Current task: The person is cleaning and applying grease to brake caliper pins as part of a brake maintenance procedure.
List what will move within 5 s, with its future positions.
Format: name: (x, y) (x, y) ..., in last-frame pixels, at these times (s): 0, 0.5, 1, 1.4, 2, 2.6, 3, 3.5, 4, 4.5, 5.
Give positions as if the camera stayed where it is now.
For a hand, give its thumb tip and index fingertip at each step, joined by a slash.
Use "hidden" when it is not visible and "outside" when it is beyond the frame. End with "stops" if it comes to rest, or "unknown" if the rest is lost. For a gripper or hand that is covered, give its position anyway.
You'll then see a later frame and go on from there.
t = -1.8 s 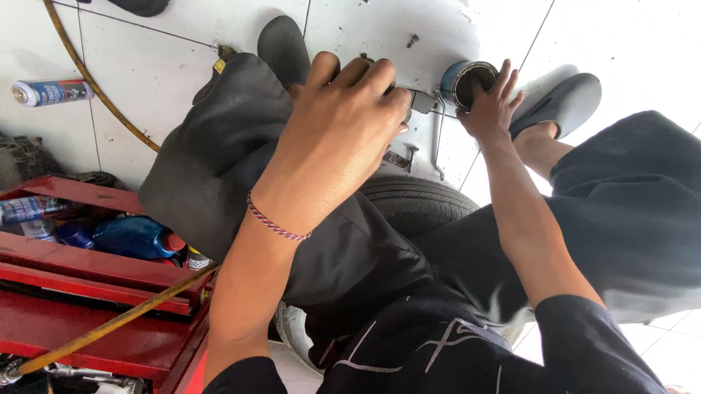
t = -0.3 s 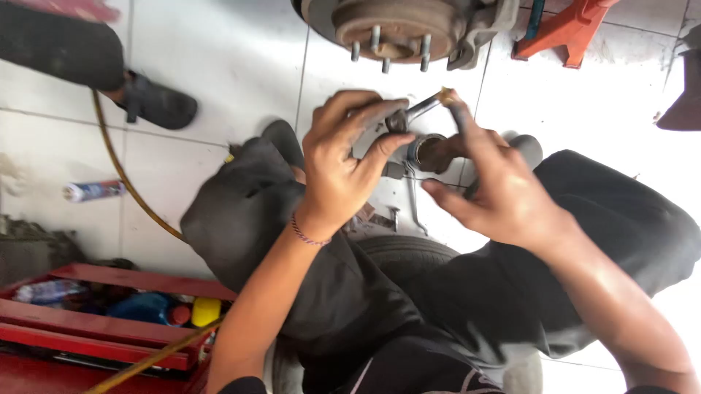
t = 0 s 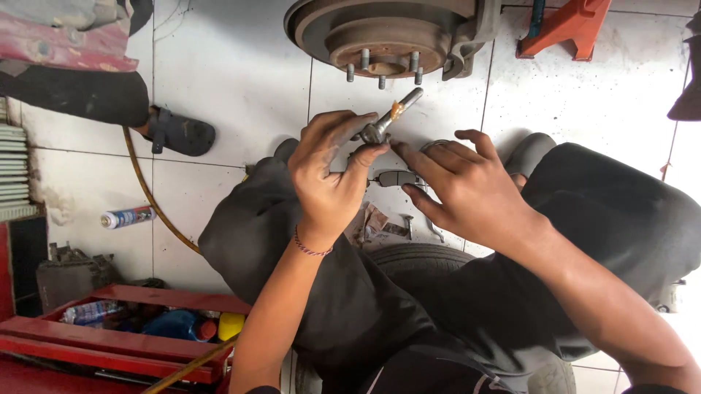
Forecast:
metal caliper slide pin: (392, 115) (422, 126) (425, 125) (426, 126) (435, 131) (435, 136) (413, 127) (425, 109) (409, 99) stops
left hand: (386, 143)/(368, 117) (416, 160)/(403, 130) (418, 160)/(405, 129) (411, 165)/(416, 147) (411, 184)/(429, 166) (417, 179)/(423, 158) (402, 159)/(386, 129) (395, 136)/(391, 118) (386, 126)/(383, 107) (396, 133)/(385, 118) (402, 135)/(387, 114)
right hand: (410, 188)/(407, 132) (414, 182)/(430, 100) (420, 172)/(444, 92) (438, 168)/(471, 87) (429, 196)/(421, 133) (447, 166)/(456, 97) (436, 186)/(444, 115) (413, 175)/(428, 108) (424, 161)/(446, 92) (421, 154)/(450, 82) (417, 182)/(450, 94)

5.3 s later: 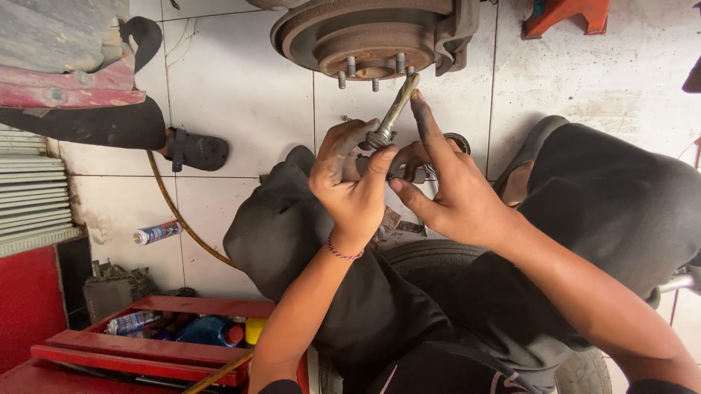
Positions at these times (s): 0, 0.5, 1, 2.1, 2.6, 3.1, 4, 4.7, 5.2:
metal caliper slide pin: (395, 108) (380, 100) (385, 99) (349, 130) (294, 149) (290, 146) (372, 130) (378, 118) (379, 124)
left hand: (392, 145)/(374, 125) (359, 131)/(357, 117) (354, 122)/(364, 124) (360, 138)/(344, 126) (293, 155)/(283, 151) (291, 151)/(275, 145) (349, 145)/(354, 151) (356, 154)/(375, 155) (352, 152)/(374, 160)
right hand: (397, 188)/(421, 92) (406, 167)/(426, 82) (400, 152)/(402, 82) (445, 127)/(452, 82) (459, 172)/(458, 150) (447, 184)/(458, 168) (455, 160)/(442, 139) (415, 170)/(387, 120) (422, 158)/(396, 111)

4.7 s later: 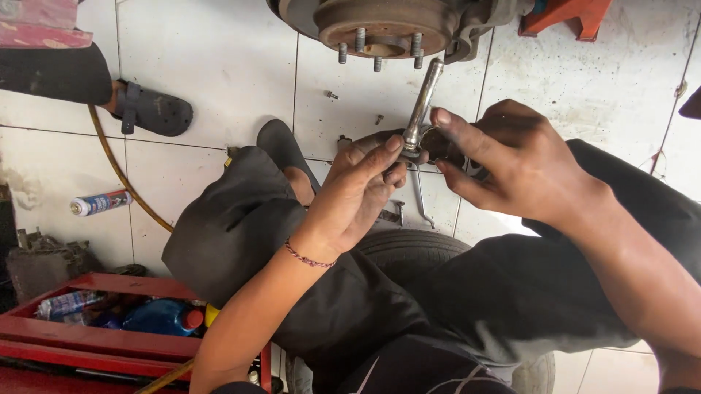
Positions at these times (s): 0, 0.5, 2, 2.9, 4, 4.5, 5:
metal caliper slide pin: (422, 106) (423, 113) (424, 121) (435, 129) hidden hidden (357, 131)
left hand: (391, 144)/(410, 148) (388, 141)/(407, 153) (387, 147)/(405, 158) (398, 160)/(400, 177) (337, 165)/(342, 148) (335, 173)/(337, 164) (348, 133)/(345, 114)
right hand: (448, 168)/(436, 110) (454, 156)/(440, 100) (448, 145)/(446, 100) (459, 149)/(479, 92) (445, 167)/(451, 140) (443, 166)/(454, 153) (466, 135)/(443, 110)

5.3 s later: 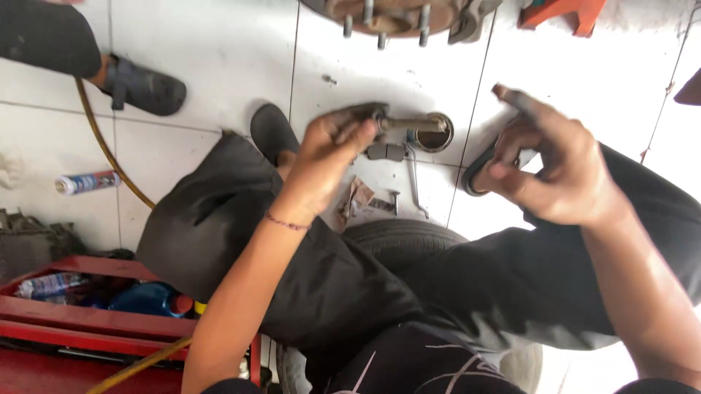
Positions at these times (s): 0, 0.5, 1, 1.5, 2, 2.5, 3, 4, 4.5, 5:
metal caliper slide pin: (409, 124) (414, 123) (420, 124) (397, 111) (360, 130) (359, 131) (359, 132) (388, 125) (364, 127) (359, 134)
crumpled dirty rag: (356, 197) (356, 197) (356, 197) (356, 197) (356, 197) (357, 200) (383, 163) (377, 204) (373, 212) (373, 212)
left hand: (373, 128)/(382, 119) (378, 128)/(385, 134) (381, 130)/(387, 136) (363, 120)/(366, 97) (356, 133)/(356, 115) (324, 142)/(332, 123) (348, 133)/(354, 110) (382, 133)/(380, 109) (360, 138)/(357, 112) (339, 140)/(350, 115)
right hand: (502, 170)/(494, 95) (457, 188)/(461, 117) (456, 184)/(467, 111) (441, 170)/(439, 143) (383, 209)/(375, 193) (372, 201)/(368, 195) (377, 165)/(386, 162) (382, 227)/(382, 213) (433, 169)/(445, 142) (454, 159)/(460, 152)

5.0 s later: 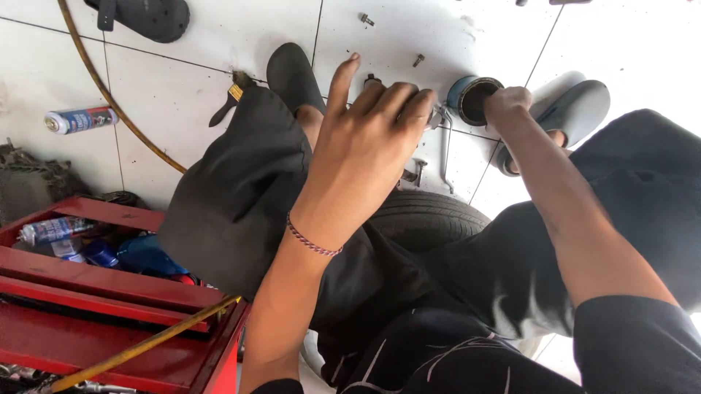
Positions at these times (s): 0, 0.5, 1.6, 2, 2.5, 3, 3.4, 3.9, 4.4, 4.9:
metal caliper slide pin: (435, 117) (442, 125) (319, 117) (317, 115) (316, 113) (321, 114) stops
left hand: (405, 121)/(427, 91) (412, 133)/(437, 94) (314, 121)/(298, 98) (312, 120)/(295, 100) (313, 122)/(291, 100) (317, 123)/(298, 101) (317, 124)/(297, 102) (317, 123)/(297, 103) (319, 123)/(299, 103) (319, 123)/(305, 105)
right hand: (494, 123)/(502, 115) (482, 121)/(483, 85) outside outside outside outside outside outside outside outside

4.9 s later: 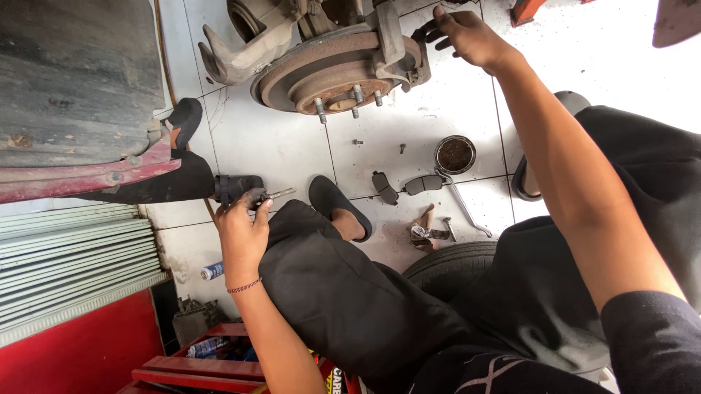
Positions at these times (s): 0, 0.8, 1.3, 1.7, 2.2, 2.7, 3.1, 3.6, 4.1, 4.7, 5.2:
metal caliper slide pin: (274, 195) (262, 198) (263, 193) (257, 200) (256, 197) (272, 186) (272, 183) (307, 178) (346, 148) (411, 74) (464, 15)
crumpled dirty rag: (422, 229) (422, 229) (422, 229) (409, 213) (368, 185) (371, 176) (394, 184) (394, 227) stops
left hand: (270, 200)/(261, 193) (269, 194)/(259, 188) (258, 199)/(251, 192) (251, 205)/(244, 198) (252, 200)/(245, 192) (269, 190)/(263, 181) (268, 187)/(261, 178) (309, 178)/(292, 145) (353, 152)/(327, 115) (366, 132)/(335, 92) (332, 126)/(271, 86)
right hand: (437, 9)/(426, 29) (454, 49)/(449, 44) (424, 227)/(410, 212) (418, 215)/(419, 211) (375, 177)/(371, 181) (373, 169)/(370, 176) (391, 176)/(405, 176) (369, 174)/(354, 156) (352, 140)/(345, 115) (367, 130)/(360, 112) outside

